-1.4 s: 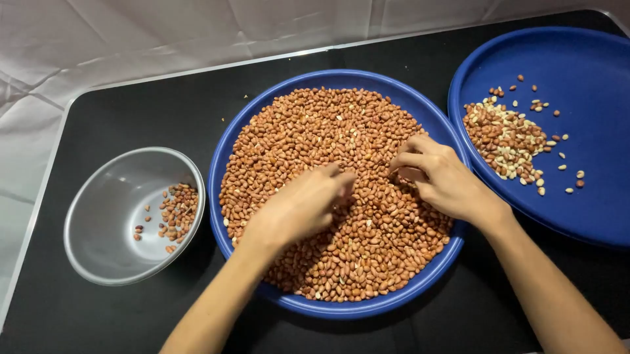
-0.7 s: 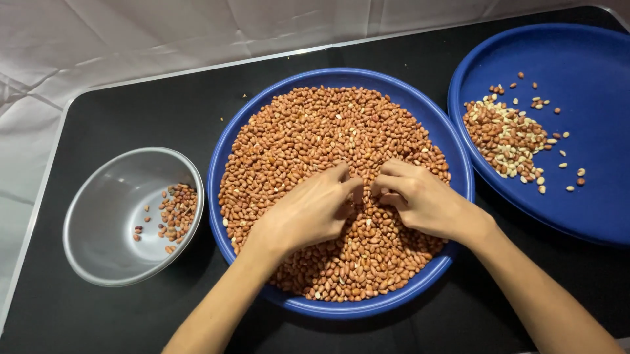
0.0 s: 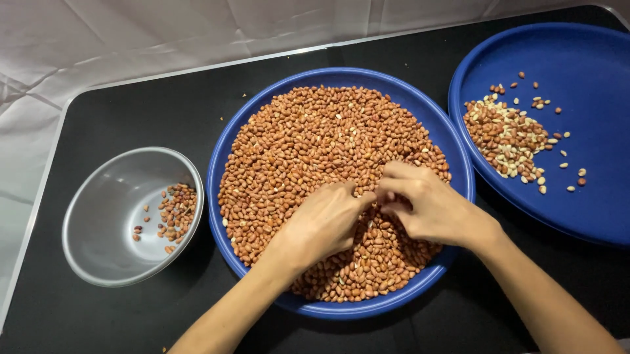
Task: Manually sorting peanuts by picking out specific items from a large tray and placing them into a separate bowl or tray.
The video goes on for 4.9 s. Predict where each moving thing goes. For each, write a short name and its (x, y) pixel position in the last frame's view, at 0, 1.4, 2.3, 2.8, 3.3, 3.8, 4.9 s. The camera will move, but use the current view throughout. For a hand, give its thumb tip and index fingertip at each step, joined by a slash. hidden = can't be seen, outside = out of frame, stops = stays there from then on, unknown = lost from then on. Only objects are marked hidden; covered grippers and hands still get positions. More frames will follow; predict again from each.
reddish-brown peanut: hidden hidden (381, 190) (379, 174) (386, 194) hidden hidden
left hand: (343, 226)/(369, 195) (353, 221)/(363, 209) (374, 199)/(375, 190) (375, 180)/(381, 169) (371, 199)/(391, 188) (353, 220)/(369, 218) (355, 251)/(369, 246)
right hand: (385, 208)/(380, 207) (391, 203)/(383, 197) (385, 192)/(379, 184) (385, 177)/(382, 168) (384, 185)/(393, 188) (393, 240)/(387, 234) (404, 220)/(401, 227)

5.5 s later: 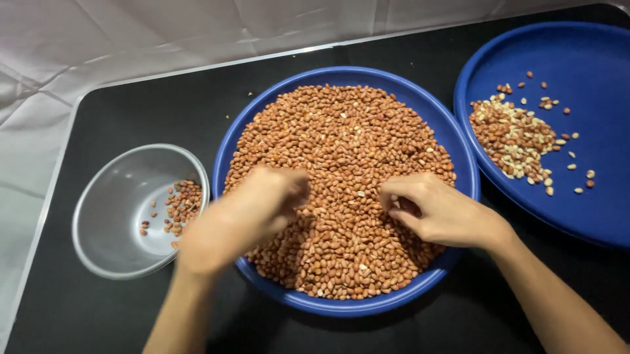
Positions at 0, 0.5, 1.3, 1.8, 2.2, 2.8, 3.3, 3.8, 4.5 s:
left hand: (283, 214)/(297, 214) (166, 179)/(176, 174) (169, 144)/(173, 127) (313, 182)/(324, 163) (349, 204)/(365, 187) (344, 200)/(371, 183) (334, 221)/(340, 211) (294, 287)/(295, 267) (316, 269)/(317, 268)
right hand: (395, 215)/(390, 216) (383, 213)/(383, 214) (208, 186)/(207, 177) (374, 285)/(350, 257) (396, 214)/(378, 218) (400, 195)/(379, 187) (369, 225)/(361, 216) (374, 222)/(367, 217) (388, 217)/(373, 215)

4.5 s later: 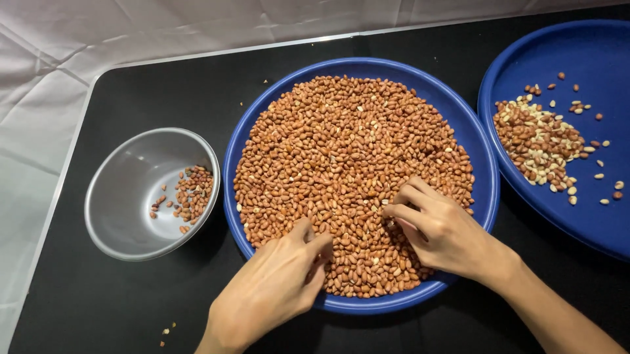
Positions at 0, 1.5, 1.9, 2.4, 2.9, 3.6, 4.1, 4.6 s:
small bunch of peanuts: hidden hidden hidden (334, 254) (339, 260) (341, 262) stops
left hand: (323, 265)/(325, 264) (361, 267)/(367, 260) (350, 256)/(358, 251) (345, 262)/(347, 263) (356, 267)/(359, 263) (355, 270)/(359, 266) (356, 267)/(360, 262) (354, 275)/(355, 267)
right hand: (401, 217)/(385, 214) (388, 248)/(380, 210) (384, 240)/(371, 230) (371, 267)/(377, 272) (368, 272)/(374, 273) (372, 278)/(376, 279) (399, 270)/(378, 267) (383, 288)/(384, 295)

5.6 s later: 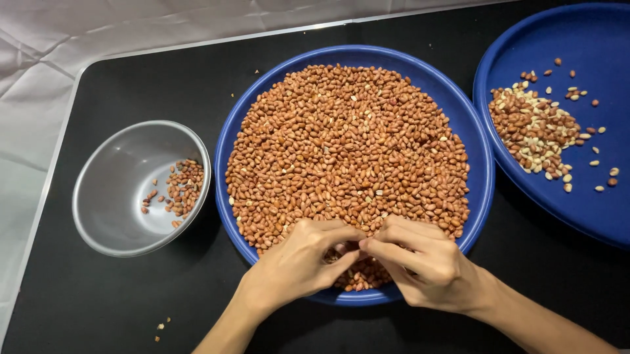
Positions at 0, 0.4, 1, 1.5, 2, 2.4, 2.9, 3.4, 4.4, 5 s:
left hand: (361, 253)/(368, 244) (359, 256)/(364, 258) (375, 268)/(372, 268) (197, 179)/(194, 175) (243, 175)/(249, 161) (345, 201)/(361, 180) (337, 190)/(351, 182) (338, 189)/(353, 179) (310, 182)/(326, 163) (327, 197)/(346, 175)
right hand: (373, 253)/(363, 245) (373, 254)/(366, 253) (377, 255)/(379, 255) (392, 222)/(392, 226) (399, 202)/(396, 203) (408, 188)/(406, 185) (402, 194)/(405, 187) (403, 193)/(403, 185) (394, 185)/(382, 184) (392, 187)/(384, 185)

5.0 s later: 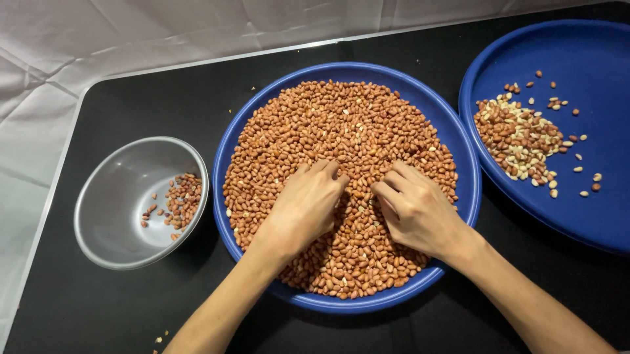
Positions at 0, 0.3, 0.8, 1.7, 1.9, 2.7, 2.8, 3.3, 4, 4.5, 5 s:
reddish-brown peanut: hidden hidden hidden (359, 200) (368, 205) (388, 197) (388, 197) hidden hidden hidden hidden
left hand: (321, 208)/(339, 186) (327, 208)/(342, 181) (326, 215)/(338, 190) (359, 203)/(365, 194) (368, 205)/(374, 197) (379, 199)/(393, 196) (378, 200)/(394, 196) (386, 227)/(403, 203) (340, 183)/(341, 190) (336, 190)/(342, 193) (338, 193)/(340, 197)
right hand: (383, 197)/(375, 196) (385, 196)/(377, 198) (386, 197)/(379, 198) (377, 207)/(370, 208) (375, 210)/(366, 210) (387, 196)/(393, 191) (387, 198)/(393, 189) (389, 214)/(393, 203) (413, 255)/(412, 257) (401, 253)/(398, 249) (418, 238)/(398, 234)

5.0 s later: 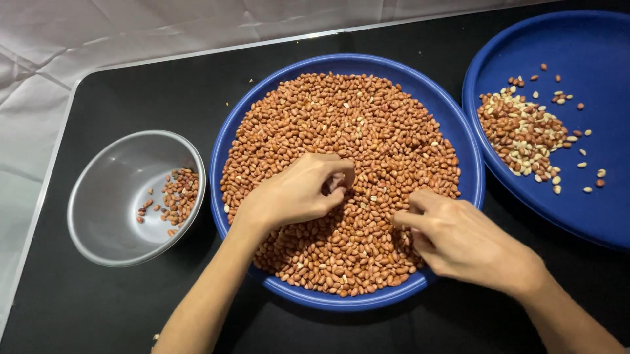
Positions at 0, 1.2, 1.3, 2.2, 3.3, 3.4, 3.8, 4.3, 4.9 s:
left hand: (339, 190)/(341, 194) (347, 194)/(350, 198) (342, 196)/(347, 203) (343, 214)/(356, 185) (358, 210)/(367, 188) (353, 209)/(363, 185) (342, 190)/(334, 201) (191, 172)/(200, 188) (166, 157)/(168, 142)
right hand: (420, 236)/(400, 232) (396, 251)/(396, 255) (393, 250)/(394, 255) (415, 252)/(402, 256) (417, 252)/(399, 255) (416, 253)/(400, 255) (418, 254)/(397, 254) (413, 246)/(402, 254) (425, 252)/(407, 260)

